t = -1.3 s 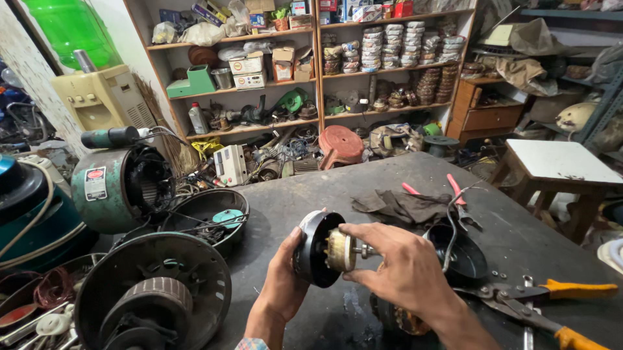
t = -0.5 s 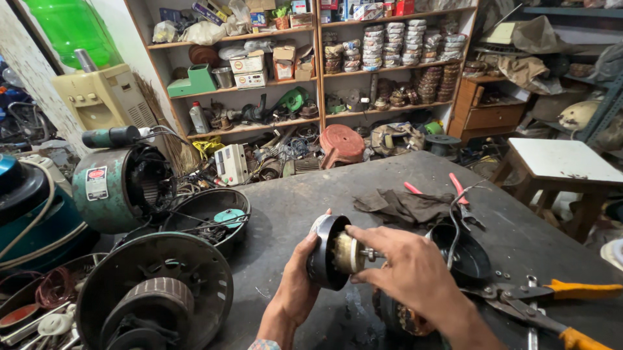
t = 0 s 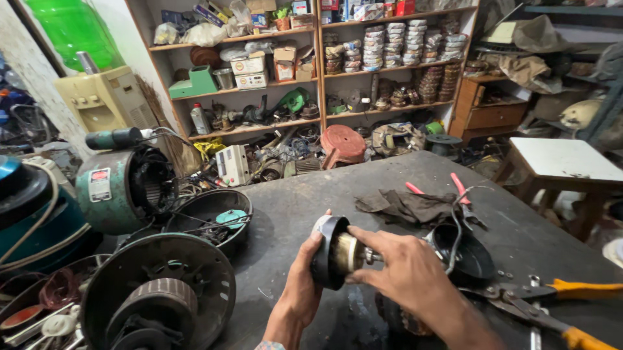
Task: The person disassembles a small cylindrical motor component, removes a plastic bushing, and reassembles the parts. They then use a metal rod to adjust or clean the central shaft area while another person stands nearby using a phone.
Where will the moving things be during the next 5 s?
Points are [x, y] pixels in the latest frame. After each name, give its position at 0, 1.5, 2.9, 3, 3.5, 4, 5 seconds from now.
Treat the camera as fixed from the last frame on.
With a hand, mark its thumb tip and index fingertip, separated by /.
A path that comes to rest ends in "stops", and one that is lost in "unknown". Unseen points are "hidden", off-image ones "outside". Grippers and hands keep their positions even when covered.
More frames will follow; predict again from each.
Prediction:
black motor end cap: [329, 252] [317, 248] [309, 247] [310, 247] [317, 247] [319, 250] [322, 250]
rotor with steel shaft: [348, 254] [337, 245] [329, 244] [330, 245] [336, 246] stops
left hand: [313, 235]/[328, 218] [296, 229]/[318, 224] [287, 229]/[310, 224] [289, 229]/[311, 224] [296, 230]/[320, 227] [305, 232]/[317, 210] [305, 230]/[319, 212]
right hand: [348, 279]/[350, 224] [372, 240]/[383, 238] [370, 240]/[384, 238] [368, 238]/[390, 241] [365, 255]/[364, 231] [370, 246]/[369, 234] [391, 226]/[388, 234]

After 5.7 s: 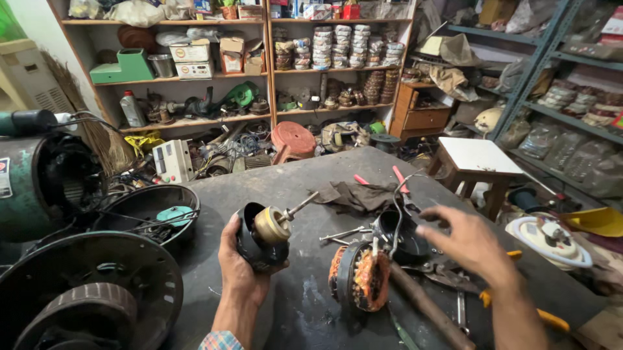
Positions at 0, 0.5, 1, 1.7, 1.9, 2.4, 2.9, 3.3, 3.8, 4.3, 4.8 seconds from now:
black motor end cap: [260, 239] [259, 238] [260, 237] [263, 237] [266, 238] [275, 239] [273, 235] [271, 235] [275, 235] stops
rotor with steel shaft: [273, 225] [271, 223] [271, 224] [275, 224] [278, 225] [291, 230] [290, 227] [287, 227] [297, 229] [304, 234] [313, 228]
motor end cap with white label: [403, 236] [404, 234] [440, 224] [406, 229] [424, 211] [375, 202] [313, 219] [299, 226] [377, 222] [372, 231] [366, 245]
left hand: [233, 219]/[264, 215] [231, 217]/[265, 216] [232, 217]/[265, 216] [239, 215]/[269, 216] [243, 215]/[271, 214] [259, 218]/[284, 219] [250, 218]/[277, 206] [243, 218]/[274, 202] [254, 217]/[281, 204] [269, 224]/[281, 200] [255, 225]/[276, 196]
right hand: [421, 234]/[428, 217] [407, 255]/[416, 226] [440, 251]/[456, 224] [408, 249]/[420, 221] [415, 226]/[431, 208] [377, 231]/[388, 169] [324, 261]/[341, 163] [316, 273]/[334, 164] [375, 248]/[392, 186] [342, 226]/[338, 216] [355, 211]/[352, 201]

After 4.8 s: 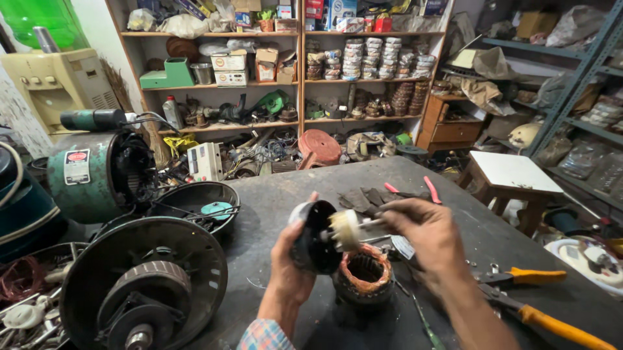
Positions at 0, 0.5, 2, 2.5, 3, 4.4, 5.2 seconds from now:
black motor end cap: [314, 236] [291, 231] [294, 230] [305, 237] [325, 240] [322, 233] [308, 231]
rotor with steel shaft: [347, 230] [410, 253] [399, 338] [377, 273] [349, 251] [338, 237] [322, 223]
left hand: [294, 223]/[313, 197] [268, 210]/[286, 207] [265, 211]/[289, 206] [280, 213]/[310, 203] [309, 222]/[299, 202] [308, 218]/[320, 209] [303, 217]/[312, 211]
right hand: [389, 216]/[386, 206] [426, 222]/[421, 213] [414, 301]/[382, 314] [372, 300]/[381, 249] [337, 275]/[353, 224] [328, 259]/[343, 210] [321, 240]/[316, 201]

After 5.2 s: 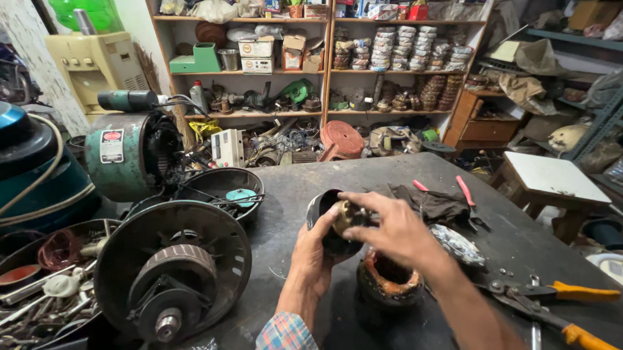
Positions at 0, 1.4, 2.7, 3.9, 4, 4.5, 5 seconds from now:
black motor end cap: [333, 226] [333, 226] [320, 225] [320, 223] [320, 224] [320, 224] [326, 222]
rotor with steel shaft: [349, 218] [345, 222] [332, 220] hidden hidden hidden hidden
motor end cap with white label: [456, 248] [456, 248] [388, 211] [361, 229] [362, 228] [359, 228] [364, 232]
left hand: [330, 211]/[338, 205] [310, 209]/[321, 189] [293, 209]/[322, 201] [320, 221]/[341, 212] [325, 226]/[338, 213] [335, 228]/[339, 206] [325, 226]/[341, 214]
right hand: [347, 236]/[343, 195] [360, 218]/[368, 206] [376, 251]/[413, 170] [354, 280]/[365, 184] [355, 281]/[366, 182] [346, 271]/[372, 184] [380, 241]/[360, 189]

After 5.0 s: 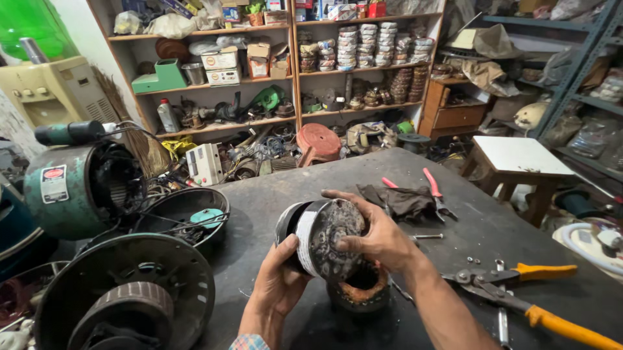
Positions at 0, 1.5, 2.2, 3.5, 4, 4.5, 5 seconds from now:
black motor end cap: [292, 233] [307, 226] [307, 227] [268, 231] [282, 230] stops
motor end cap with white label: [329, 239] [324, 229] [324, 231] [292, 242] [303, 245] stops
long thin metal bolt: hidden hidden hidden [368, 239] [360, 222] [337, 215] [345, 211]
left hand: [290, 238]/[308, 222] [307, 228]/[281, 204] [308, 231]/[284, 204] [295, 237]/[243, 203] [311, 242]/[254, 199] [310, 250]/[253, 202] [312, 241]/[256, 198]
right hand: [339, 249]/[323, 196] [334, 209]/[328, 194] [334, 211]/[327, 195] [390, 219]/[385, 210] [369, 228]/[370, 220] [348, 229]/[343, 210] [341, 220]/[350, 198]

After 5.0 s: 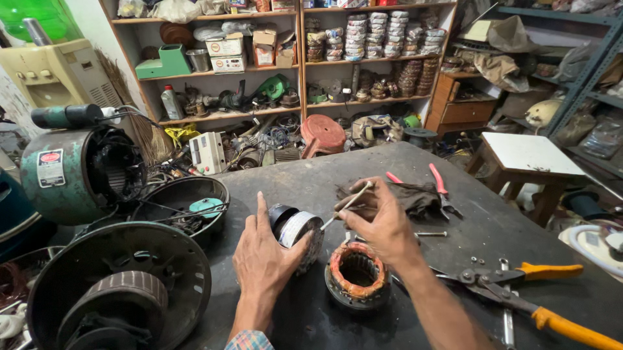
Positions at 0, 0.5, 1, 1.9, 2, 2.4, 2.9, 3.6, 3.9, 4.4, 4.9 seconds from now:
long thin metal bolt: [347, 205] [338, 213] [319, 231] [318, 222] [315, 221] [317, 217] [319, 212] hidden hidden hidden hidden
left hand: [312, 235]/[256, 189] [311, 234]/[255, 189] [313, 237]/[250, 195] [303, 237]/[253, 187] [302, 234]/[253, 188] stops
right hand: [342, 214]/[352, 192] [333, 217]/[348, 208] [318, 231]/[323, 223] [318, 222]/[322, 215] [313, 223]/[316, 217] [314, 216]/[313, 209] [327, 217]/[329, 208] [310, 213]/[316, 207] [310, 215]/[315, 210] [310, 214]/[313, 208] [312, 216]/[303, 205]

